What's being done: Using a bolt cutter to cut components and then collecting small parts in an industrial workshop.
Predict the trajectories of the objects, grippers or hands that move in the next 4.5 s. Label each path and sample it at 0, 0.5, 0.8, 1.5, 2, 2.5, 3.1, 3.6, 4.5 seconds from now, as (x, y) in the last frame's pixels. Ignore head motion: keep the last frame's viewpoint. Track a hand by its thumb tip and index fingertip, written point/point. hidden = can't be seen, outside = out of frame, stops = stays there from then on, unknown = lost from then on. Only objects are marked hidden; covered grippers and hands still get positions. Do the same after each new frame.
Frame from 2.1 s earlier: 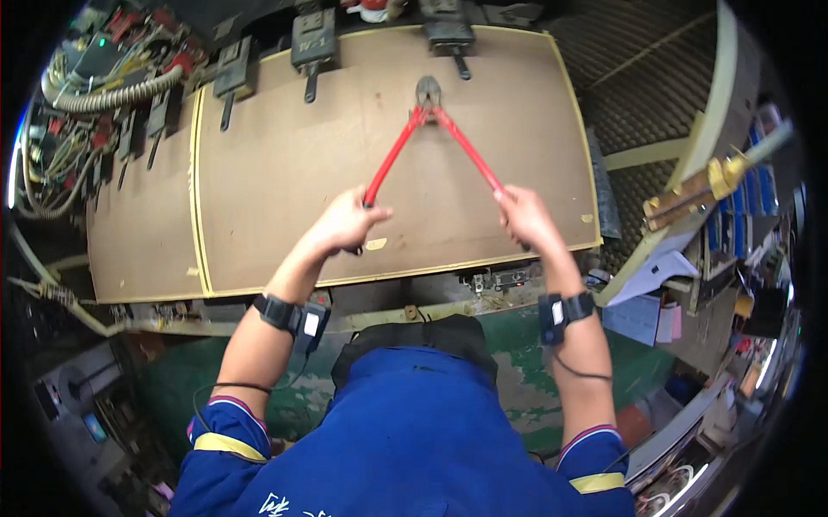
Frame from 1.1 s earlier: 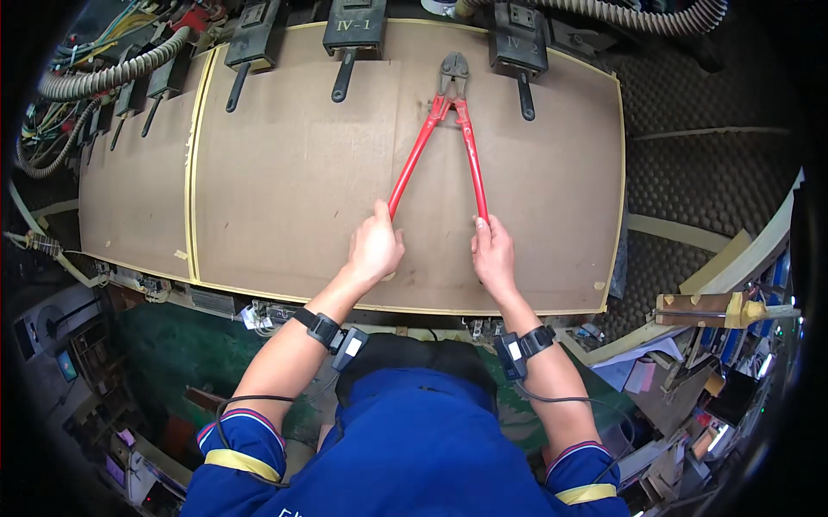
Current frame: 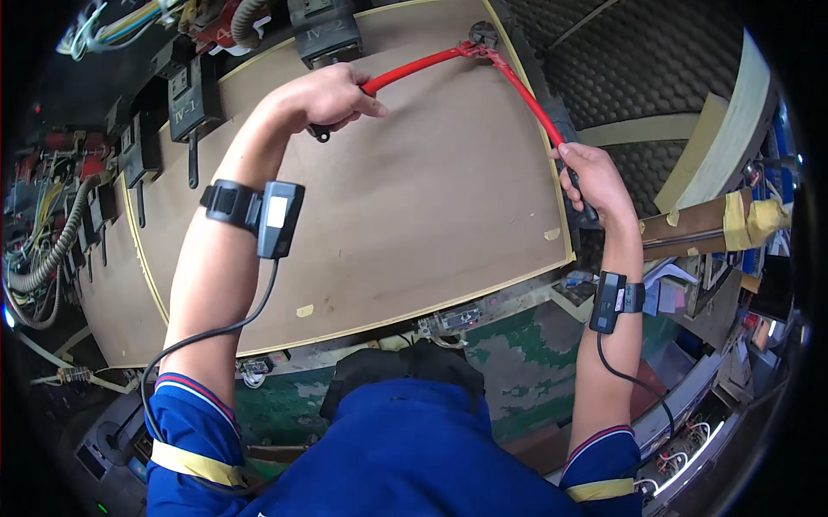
red-handled bolt cutter: (479, 54) (482, 47) (483, 39) (457, 79) (482, 245) (514, 440) hidden hidden (213, 431)
left hand: (388, 112)/(366, 113) (418, 124)/(386, 125) (450, 121)/(417, 126) (406, 216)/(388, 212) (396, 374)/(375, 363) (437, 483)/(433, 473) (327, 414)/(327, 415) (380, 445)/(382, 441) (314, 444)/(317, 443)
right hand: (564, 147)/(553, 161) (568, 147)/(556, 161) (557, 139)/(546, 149) (531, 190)/(524, 198) (512, 342)/(504, 333) (486, 426)/(476, 426) (483, 379)/(483, 385) (334, 399)/(348, 398) (217, 419)/(224, 416)

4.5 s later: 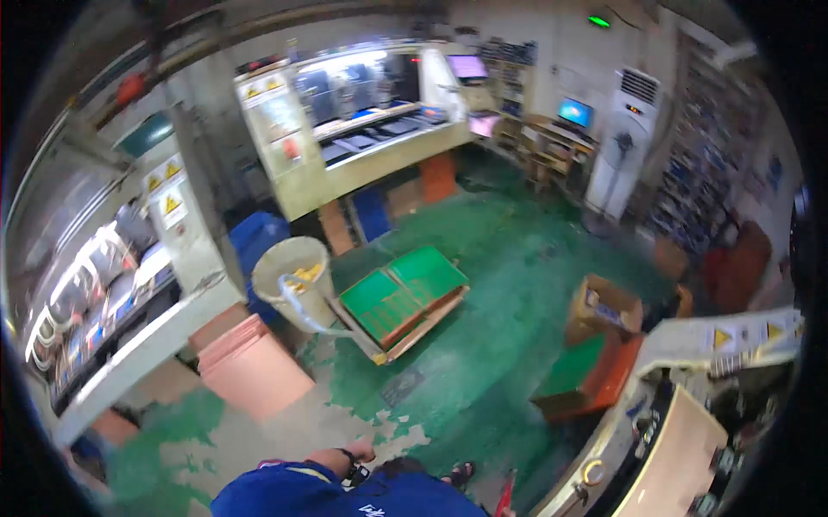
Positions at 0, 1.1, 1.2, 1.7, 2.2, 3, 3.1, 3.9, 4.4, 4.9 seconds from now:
red-handled bolt cutter: (506, 494) (707, 385) (702, 387) hidden hidden (698, 374) stops
left hand: (369, 460)/(367, 460) (511, 364)/(510, 366) (502, 377)/(499, 378) (506, 404)/(493, 407) (534, 392)/(523, 394) (547, 359)/(541, 359) (552, 360)/(546, 359) (670, 396)/(668, 391) (669, 402)/(669, 397) (672, 410)/(672, 407)
right hand: (502, 498)/(492, 505) (707, 382)/(696, 392) (706, 381)/(697, 388) (686, 396)/(684, 397) (679, 399)/(677, 399) (653, 469)/(647, 471) (643, 477)/(637, 479) (674, 509)/(668, 514) (664, 505)/(660, 508) (637, 498)/(633, 500)

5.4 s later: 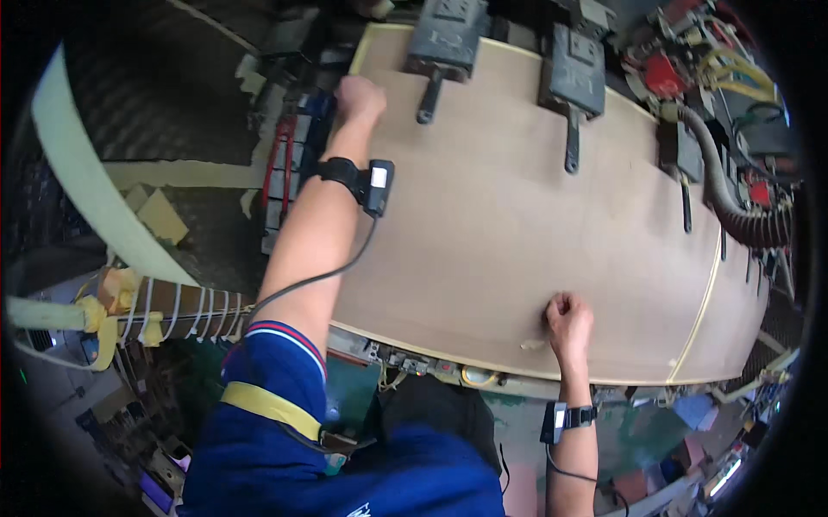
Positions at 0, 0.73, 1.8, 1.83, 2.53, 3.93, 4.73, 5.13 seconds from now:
left hand: (371, 88)/(362, 88) (496, 328)/(503, 340) (478, 316)/(457, 335) (478, 316)/(457, 335) (476, 316)/(456, 335) (578, 392)/(563, 412) (608, 398)/(607, 404) (610, 384)/(604, 399)
right hand: (556, 303)/(558, 306) (498, 352)/(501, 349) (519, 335)/(526, 334) (521, 335)/(527, 335) (529, 331)/(534, 335) (670, 349)/(670, 345) (662, 345)/(663, 345) (662, 344)/(661, 343)

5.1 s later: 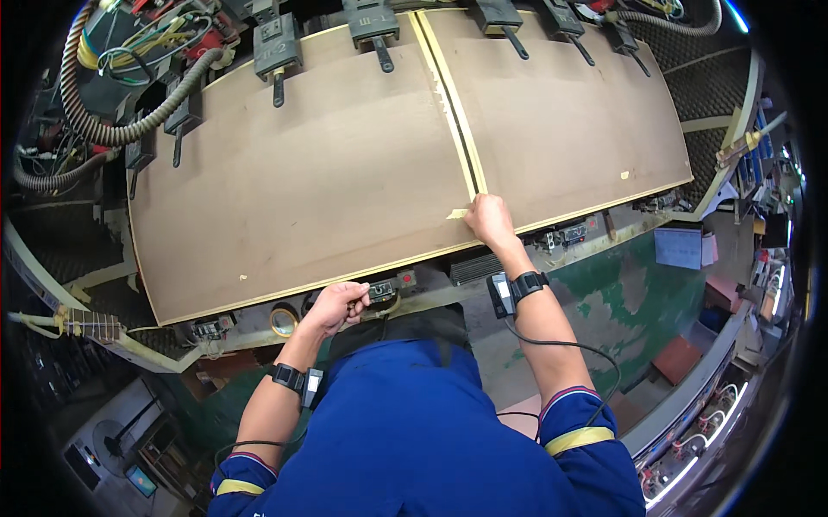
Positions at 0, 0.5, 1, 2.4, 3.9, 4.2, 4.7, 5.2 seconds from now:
narrow yellow tape scrap: (458, 213) (447, 227) hidden hidden hidden hidden hidden hidden
left hand: (364, 284)/(364, 303) (412, 246)/(420, 269) (509, 234)/(503, 254) (561, 224)/(566, 237) (633, 213)/(633, 222) (641, 201)/(642, 210) (641, 203)/(643, 212) (639, 209)/(642, 218)
right hand: (473, 209)/(476, 210) (453, 244)/(454, 245) (586, 201)/(583, 199) (616, 180)/(617, 180) (679, 165)/(679, 163) stops

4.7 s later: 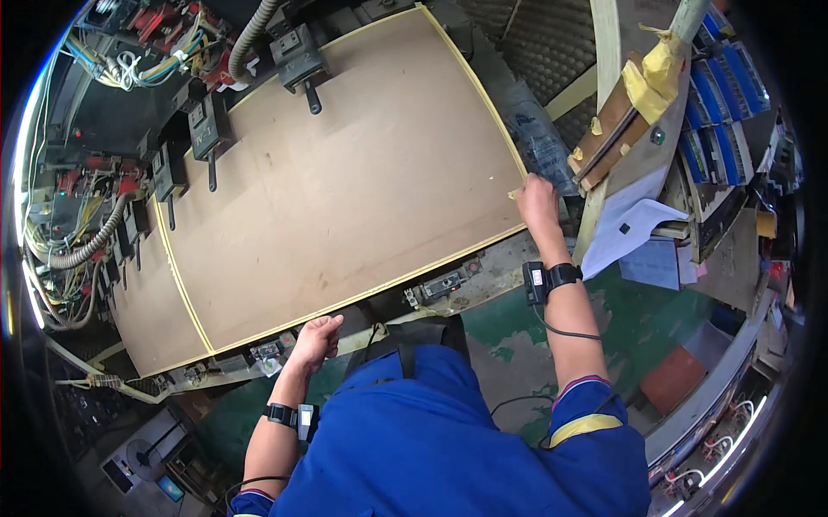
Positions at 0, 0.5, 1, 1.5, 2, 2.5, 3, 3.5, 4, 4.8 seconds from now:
left hand: (339, 316)/(327, 333) (338, 323)/(329, 340) (364, 290)/(359, 309) (390, 257)/(400, 276) (386, 258)/(394, 279) (337, 246)/(344, 260) (338, 237)/(334, 239) (341, 251)/(340, 258) (291, 278)/(296, 279) (256, 292)/(258, 293)
right hand: (523, 188)/(528, 186) (521, 196)/(525, 192) (518, 200)/(518, 201) (414, 254)/(415, 255) (448, 199)/(454, 201) (414, 78)/(420, 84) (417, 73)/(421, 77) (404, 85)/(408, 88) (287, 120)/(294, 118) (297, 129)/(306, 130)

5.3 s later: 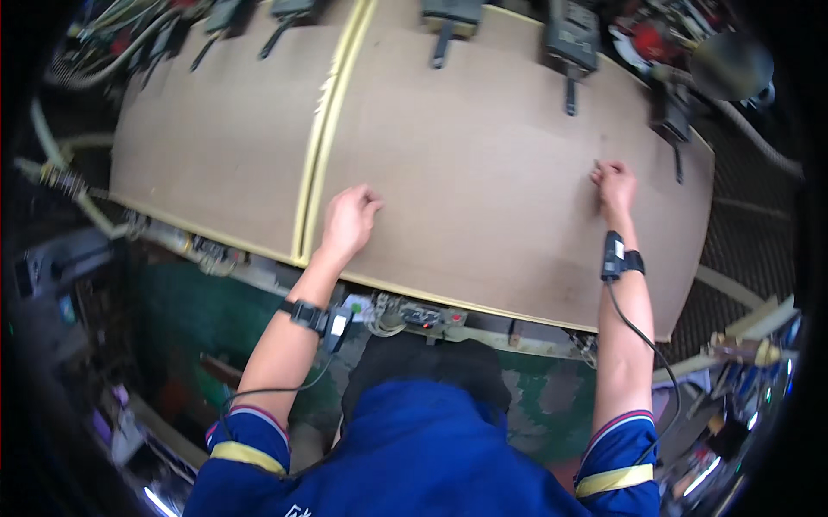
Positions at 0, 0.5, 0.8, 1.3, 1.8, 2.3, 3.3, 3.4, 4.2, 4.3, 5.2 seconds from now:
left hand: (373, 204)/(367, 200) (377, 156)/(378, 156) (362, 55)/(357, 60) (385, 79)/(388, 83) (400, 209)/(406, 204) (289, 233)/(296, 245) (192, 158)/(191, 160) (189, 153)/(188, 154) (188, 178)/(186, 175) (185, 178)/(182, 176) (211, 61)/(212, 62)
right hand: (597, 158)/(598, 162) (620, 130)/(622, 134) (613, 120)/(611, 123) (573, 90)/(575, 94) (528, 174)/(527, 183) (286, 237)/(294, 228) (253, 180)/(259, 181) (252, 181)/(258, 181) (260, 169)/(261, 169) (271, 143)/(273, 143) (359, 43)/(363, 47)

